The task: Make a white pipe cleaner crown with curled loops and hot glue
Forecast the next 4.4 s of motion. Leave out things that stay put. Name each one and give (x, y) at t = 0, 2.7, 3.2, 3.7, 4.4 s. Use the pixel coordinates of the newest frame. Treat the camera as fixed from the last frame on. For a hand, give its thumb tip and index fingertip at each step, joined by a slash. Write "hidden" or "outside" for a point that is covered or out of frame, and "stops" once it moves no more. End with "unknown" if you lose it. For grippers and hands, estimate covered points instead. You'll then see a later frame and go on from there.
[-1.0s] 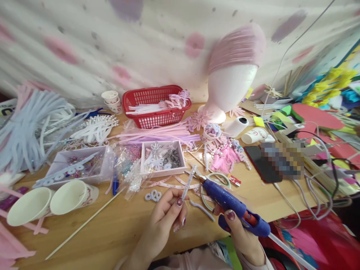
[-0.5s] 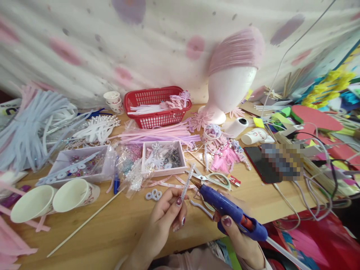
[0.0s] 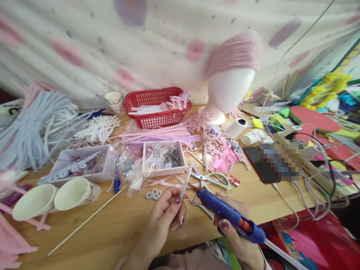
straight white pipe cleaner: (184, 188) (159, 197) (104, 207) (144, 211) (185, 207)
curled white pipe cleaner loops: (154, 194) (154, 194) (155, 193) (172, 202) (196, 191)
left hand: (181, 195)/(185, 199) (160, 203)/(162, 203) (100, 220)/(109, 217) (142, 215)/(148, 215) (189, 214)/(187, 218)

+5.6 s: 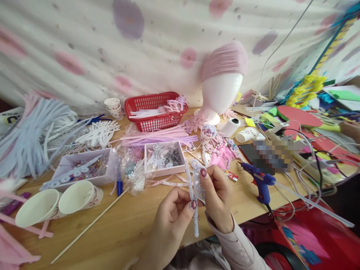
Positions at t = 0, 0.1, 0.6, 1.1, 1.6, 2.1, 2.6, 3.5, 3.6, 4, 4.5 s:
straight white pipe cleaner: (192, 198) (193, 199) (193, 196) (194, 196) (194, 198) (194, 196) (185, 190) (186, 185) (185, 185) (188, 193) (189, 193)
curled white pipe cleaner loops: (199, 182) (199, 182) (198, 179) (197, 178) (198, 180) (198, 179) (184, 170) (181, 174) (181, 175) (185, 182) (186, 187)
left hand: (200, 200)/(195, 206) (199, 200)/(196, 206) (199, 198)/(196, 204) (199, 198)/(197, 205) (200, 199)/(198, 208) (200, 201)/(195, 209) (190, 191)/(190, 193) (153, 173)/(156, 167) (160, 173)/(165, 167) (173, 178)/(174, 181) (174, 186)/(175, 190)
right hand: (203, 172)/(205, 188) (203, 171)/(205, 187) (203, 168)/(204, 185) (202, 168)/(203, 184) (202, 169)/(203, 186) (202, 168)/(203, 185) (201, 170)/(199, 179) (203, 188)/(204, 195) (204, 189)/(205, 195) (208, 189)/(208, 195) (207, 189)/(207, 190)

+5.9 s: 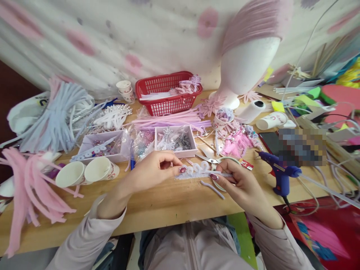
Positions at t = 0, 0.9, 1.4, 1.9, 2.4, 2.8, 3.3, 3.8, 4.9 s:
straight white pipe cleaner: (201, 175) (200, 180) (198, 183) (195, 191) (196, 189) (193, 191) (193, 179) (193, 174) (194, 172)
curled white pipe cleaner loops: (196, 169) (196, 173) (195, 176) (194, 185) (192, 185) (192, 186) (188, 170) (187, 166) (189, 163)
left hand: (184, 169)/(182, 173) (185, 174)/(185, 179) (194, 173)/(193, 178) (196, 185)/(194, 186) (195, 179)/(193, 182) (198, 179)/(196, 183) (140, 178)/(137, 174) (151, 174)/(137, 161) (152, 169)/(145, 151)
right hand: (212, 173)/(218, 178) (211, 177)/(216, 179) (210, 183)/(208, 173) (211, 190)/(208, 183) (210, 187)/(208, 181) (208, 189)/(207, 191) (211, 177)/(212, 184) (211, 180)/(208, 179) (210, 175)/(207, 175)

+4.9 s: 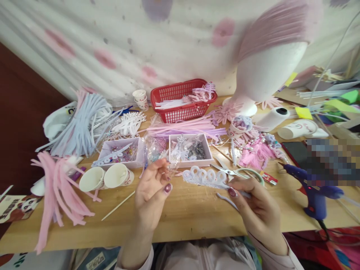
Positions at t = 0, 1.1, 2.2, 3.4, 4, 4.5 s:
straight white pipe cleaner: (212, 185) (213, 188) (215, 186) (204, 178) (212, 190) (213, 192)
curled white pipe cleaner loops: (206, 175) (209, 180) (209, 177) (196, 165) (212, 171) (221, 170)
left hand: (171, 182)/(163, 162) (193, 175)/(197, 179) (193, 173)/(197, 174) (216, 186)/(213, 189) (214, 195)/(213, 201) (213, 194)/(211, 202)
right hand: (230, 190)/(227, 190) (227, 190)/(230, 191) (228, 189)/(231, 194) (220, 192)/(217, 190) (233, 175)/(224, 182) (221, 181)/(218, 195)

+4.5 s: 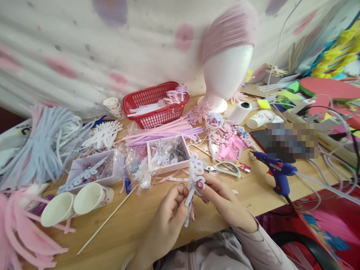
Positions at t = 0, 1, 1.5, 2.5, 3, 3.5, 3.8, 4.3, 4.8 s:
straight white pipe cleaner: (191, 194) (192, 192) (191, 190) (184, 185) (189, 186) (192, 189) (192, 189) (192, 193) (192, 193)
curled white pipe cleaner loops: (197, 170) (200, 170) (197, 170) (190, 169) (195, 172) (200, 176) (199, 175) (199, 179) (200, 181)
left hand: (190, 196)/(191, 203) (191, 195)/(190, 204) (194, 195)/(192, 207) (186, 189)/(185, 202) (190, 193)/(187, 207) (189, 197)/(188, 210) (190, 198)/(182, 170) (188, 199)/(190, 174) (188, 200)/(193, 175)
right hand: (196, 181)/(196, 195) (198, 184)/(193, 192) (197, 182)/(205, 195) (193, 176)/(192, 179) (197, 169)/(196, 176) (203, 166)/(205, 180) (203, 166)/(205, 180) (202, 168)/(203, 182) (201, 170)/(204, 183)

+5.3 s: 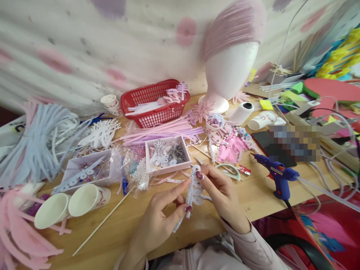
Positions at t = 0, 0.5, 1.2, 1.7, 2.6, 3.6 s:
straight white pipe cleaner: (190, 197) (186, 196) (183, 191) (184, 190) (183, 183) (179, 195)
curled white pipe cleaner loops: (197, 184) (193, 180) (190, 173) (191, 170) (187, 168) (170, 185)
left hand: (186, 206)/(190, 180) (185, 201)/(182, 175) (181, 194)/(179, 174) (184, 197)/(179, 172) (185, 192)/(174, 172) (148, 188)/(149, 183)
right hand: (199, 174)/(201, 187) (199, 179)/(200, 192) (192, 183)/(193, 189) (192, 180)/(192, 185) (186, 195)/(180, 195) (196, 203)/(193, 202)

